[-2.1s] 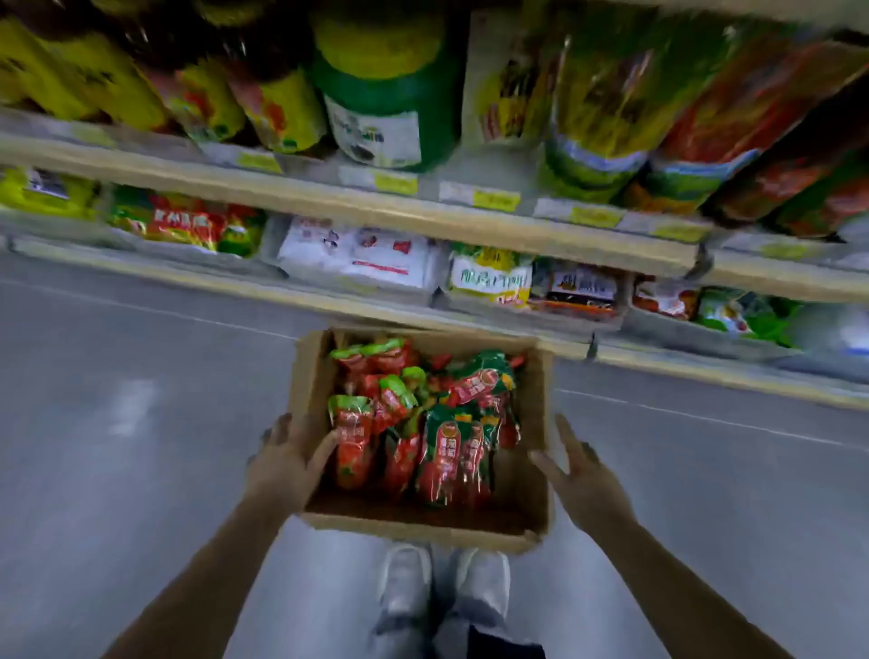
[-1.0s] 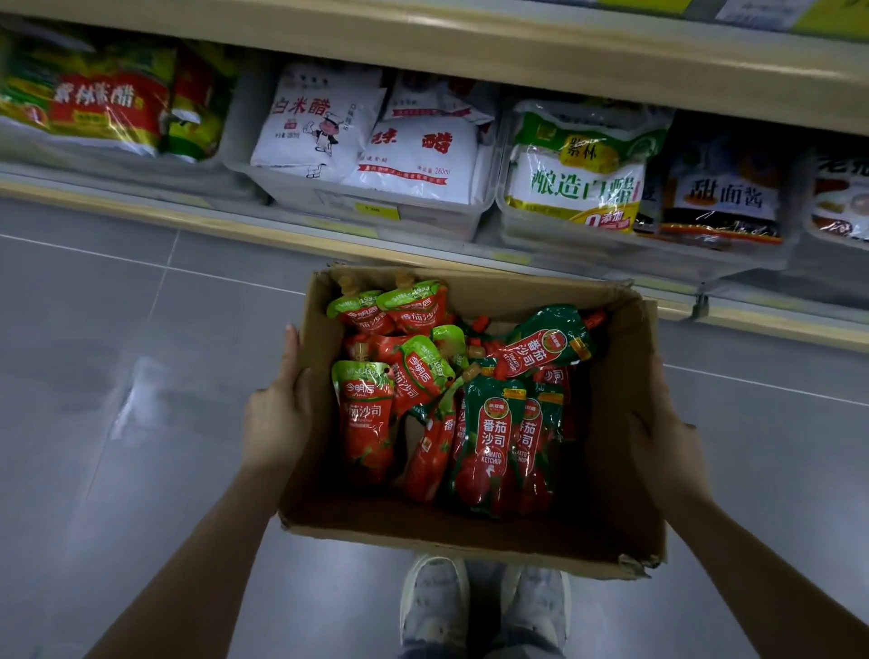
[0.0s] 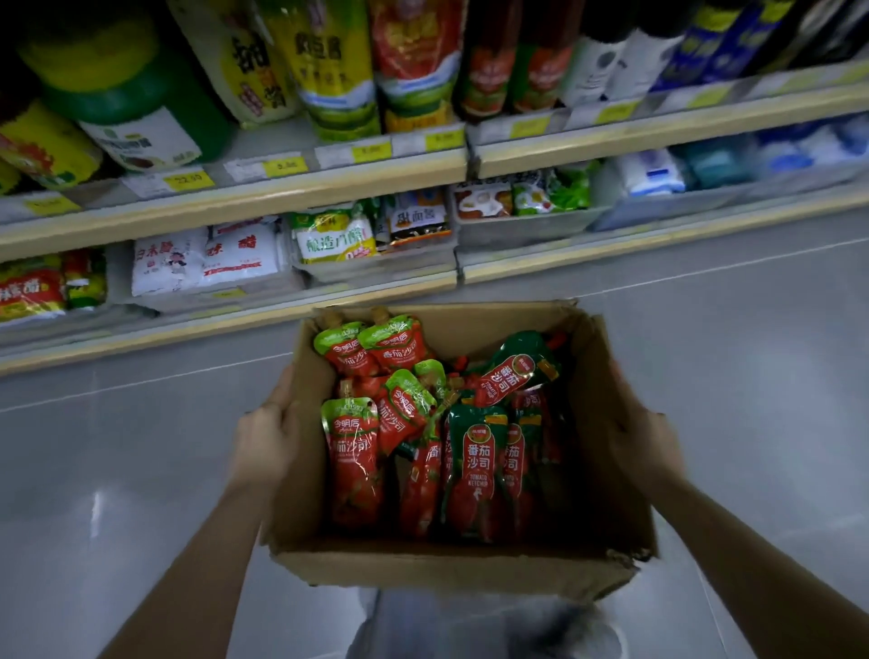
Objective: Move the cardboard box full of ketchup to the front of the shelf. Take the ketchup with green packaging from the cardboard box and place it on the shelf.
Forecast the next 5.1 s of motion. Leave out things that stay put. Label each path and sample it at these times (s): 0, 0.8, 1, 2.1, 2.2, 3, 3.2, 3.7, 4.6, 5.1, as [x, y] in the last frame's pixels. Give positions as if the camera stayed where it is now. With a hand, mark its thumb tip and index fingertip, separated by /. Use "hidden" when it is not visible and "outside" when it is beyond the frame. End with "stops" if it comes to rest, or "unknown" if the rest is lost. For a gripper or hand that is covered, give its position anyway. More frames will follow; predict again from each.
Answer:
open cardboard box: [456, 448] [780, 466] [812, 429] outside outside [868, 347] [863, 350] [848, 290] [834, 292] [834, 292]
left hand: [289, 403]/[287, 358] [617, 389]/[612, 344] [662, 360]/[652, 321] [800, 291]/[783, 255] [808, 296]/[793, 263] [851, 345]/[808, 323] [832, 343]/[813, 318] [806, 275]/[792, 247] [868, 254]/[857, 236] [864, 248]/[852, 230]
right hand: [619, 422]/[611, 352] outside outside outside outside outside outside outside outside outside

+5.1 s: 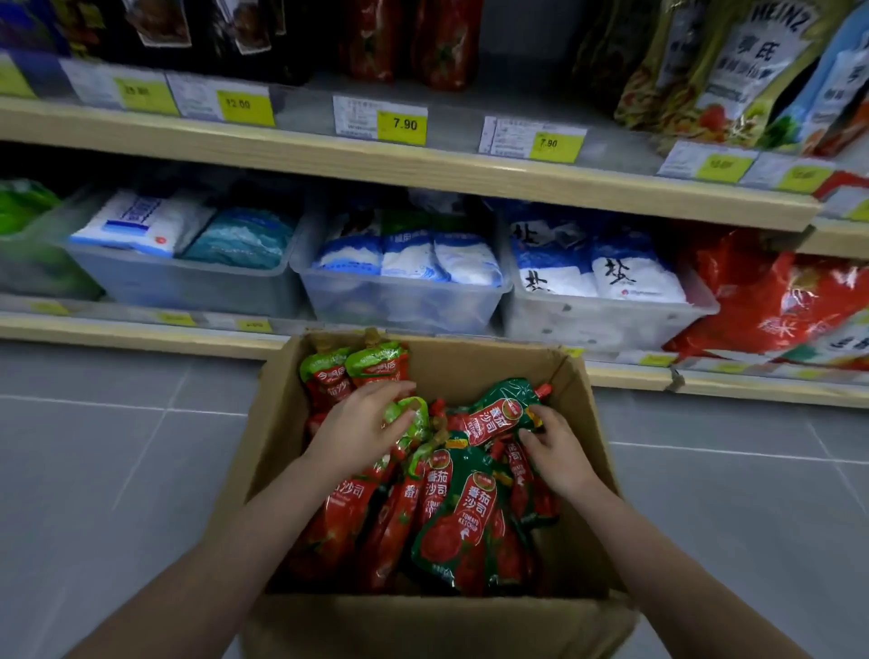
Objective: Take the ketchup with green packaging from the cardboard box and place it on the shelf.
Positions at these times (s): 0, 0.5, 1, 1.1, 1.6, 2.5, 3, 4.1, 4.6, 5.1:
dark green ketchup pouch with red cap: [492, 417] [492, 417] [485, 415] [480, 416] [524, 350] [570, 231] [573, 183] [603, 77] [600, 88] [597, 75]
left hand: [415, 408]/[416, 378] [432, 386]/[429, 359] [457, 402]/[460, 378] [461, 404]/[459, 374] [516, 384]/[504, 326] [594, 280]/[563, 232] [603, 218]/[582, 157] [615, 100]/[579, 60] [568, 107]/[586, 97] [576, 101]/[590, 90]
right hand: [517, 426]/[523, 401] [523, 418]/[520, 394] [515, 394]/[533, 381] [509, 392]/[512, 395] [544, 285]/[540, 279] [640, 141]/[630, 135] [654, 88]/[637, 107] [635, 56]/[633, 59] [645, 117]/[621, 93] [628, 111]/[614, 87]

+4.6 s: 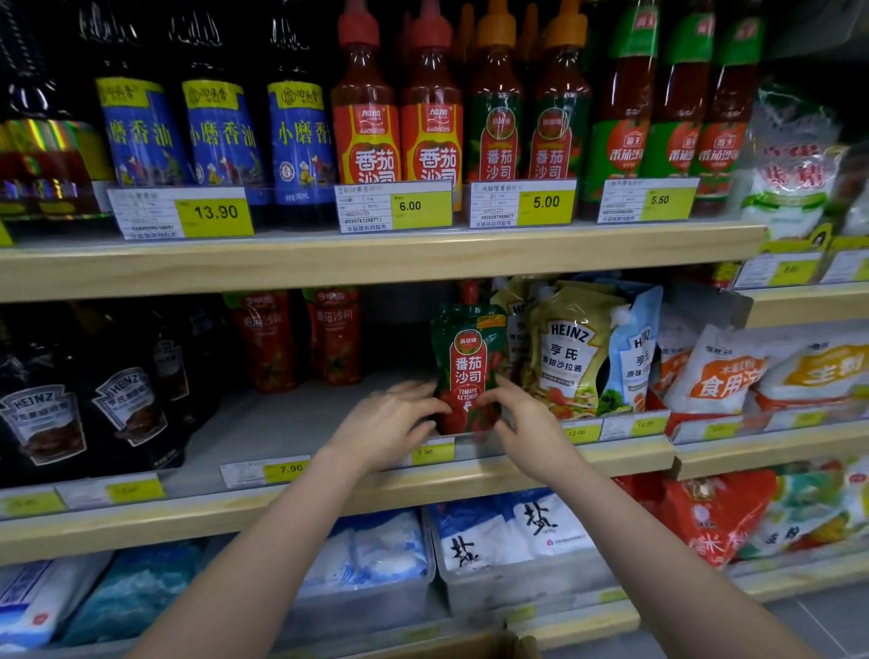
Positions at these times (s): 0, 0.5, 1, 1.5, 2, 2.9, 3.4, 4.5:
dark green ketchup pouch with red cap: [468, 367] [468, 347] [464, 332] stops
dark green ketchup pouch with red cap: outside outside outside outside outside outside [514, 463] [480, 363]
left hand: [435, 417]/[450, 400] [444, 401]/[455, 384] [448, 591]/[455, 567] outside outside [487, 577]/[491, 552] [496, 489]/[491, 453] [453, 414]/[466, 401]
right hand: [498, 418]/[474, 399] [489, 399]/[473, 379] [547, 603]/[526, 559] outside outside [485, 616]/[483, 600] [530, 436]/[527, 427] [501, 412]/[488, 404]

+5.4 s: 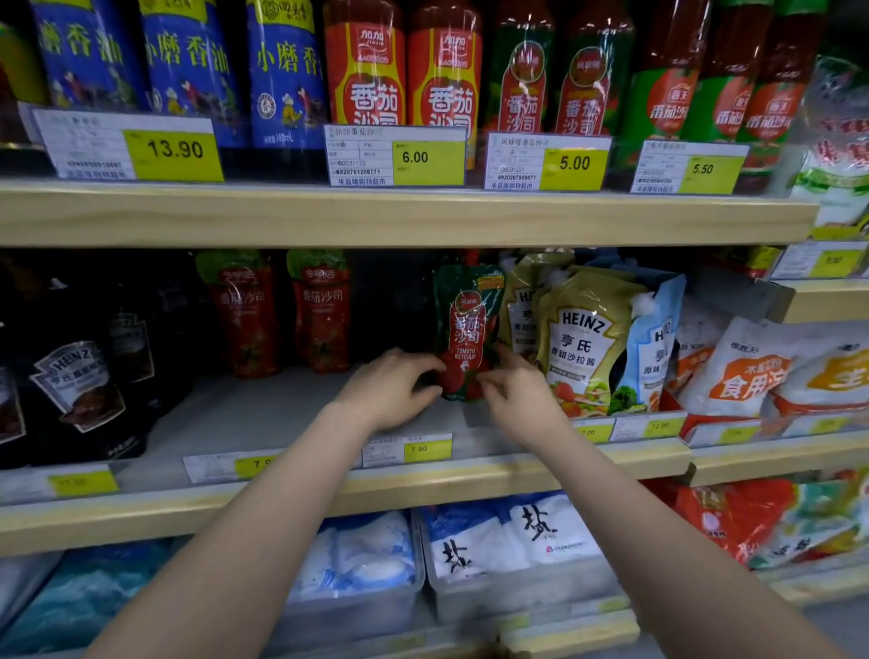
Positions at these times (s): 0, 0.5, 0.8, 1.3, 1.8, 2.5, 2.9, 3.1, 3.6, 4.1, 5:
dark green ketchup pouch with red cap: hidden outside outside outside outside outside outside outside outside [487, 639] [512, 344]
left hand: [439, 383]/[448, 362] outside outside outside outside [480, 619]/[485, 574] outside/[489, 634] outside/[489, 641] outside/[489, 625] outside/[472, 623] [497, 376]/[479, 334]
right hand: [486, 381]/[472, 381] outside/[534, 634] outside outside outside [496, 629]/[485, 634] [520, 580]/[512, 569] [494, 590]/[501, 580] [497, 566]/[503, 580] outside/[487, 620] [510, 363]/[521, 335]

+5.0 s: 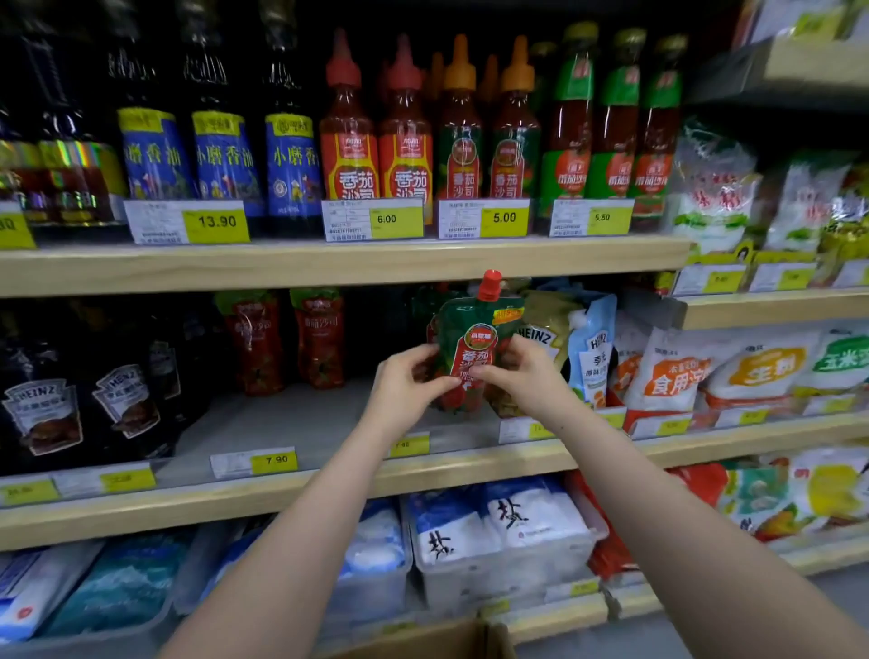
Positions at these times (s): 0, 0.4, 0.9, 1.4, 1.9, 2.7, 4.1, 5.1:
dark green ketchup pouch with red cap: [474, 353] [462, 369] stops
dark green ketchup pouch with red cap: outside outside outside outside outside outside outside [418, 574]
left hand: [461, 379]/[447, 346] [459, 388]/[449, 375] [451, 388]/[436, 367] [417, 625]/[420, 600] outside outside [437, 579]/[438, 567] [423, 635]/[411, 580]
right hand: [468, 367]/[475, 345] [462, 378]/[473, 364] [466, 386]/[481, 364] [502, 598]/[504, 557] outside/[491, 630] outside/[496, 636] [458, 586]/[451, 598] [457, 489]/[456, 513]

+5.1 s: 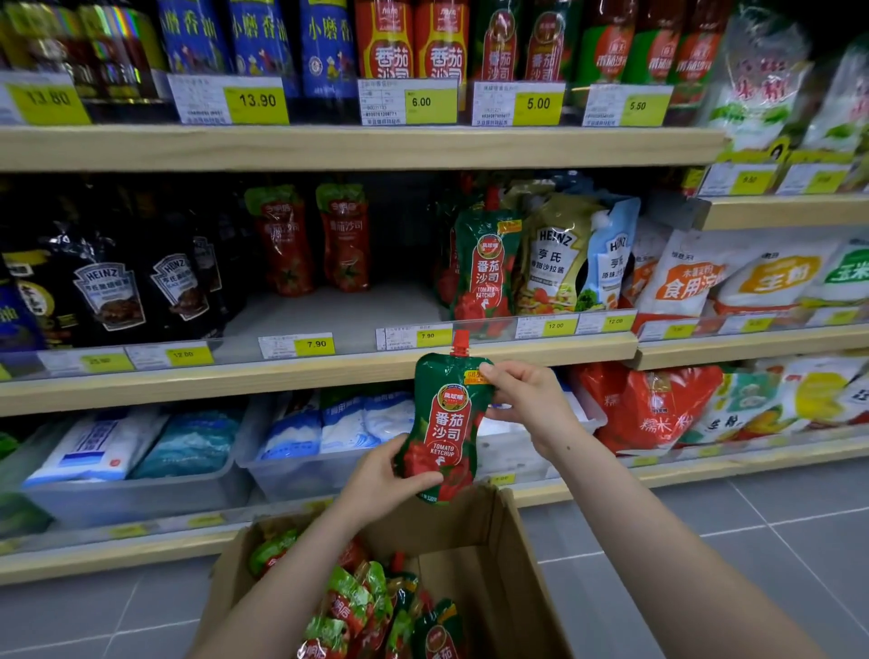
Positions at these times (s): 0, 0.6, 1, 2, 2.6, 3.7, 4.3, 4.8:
dark green ketchup pouch with red cap: [447, 427] [435, 394] [401, 261] [401, 263] [405, 248] [392, 280] stops
dark green ketchup pouch with red cap: [439, 639] [439, 639] [439, 639] [439, 639] [439, 639] [439, 639] outside [421, 599]
left hand: [447, 478]/[436, 441] [433, 413]/[429, 395] [396, 288]/[392, 264] [378, 308]/[389, 299] [377, 303]/[392, 288] [299, 623]/[288, 582] [305, 626]/[290, 585] [373, 568]/[355, 512]
right hand: [480, 364]/[479, 382] [433, 397]/[434, 382] [403, 280]/[404, 260] [420, 304]/[412, 297] [413, 293]/[413, 274] [423, 605]/[412, 582] [436, 610]/[433, 606] [427, 548]/[425, 555]

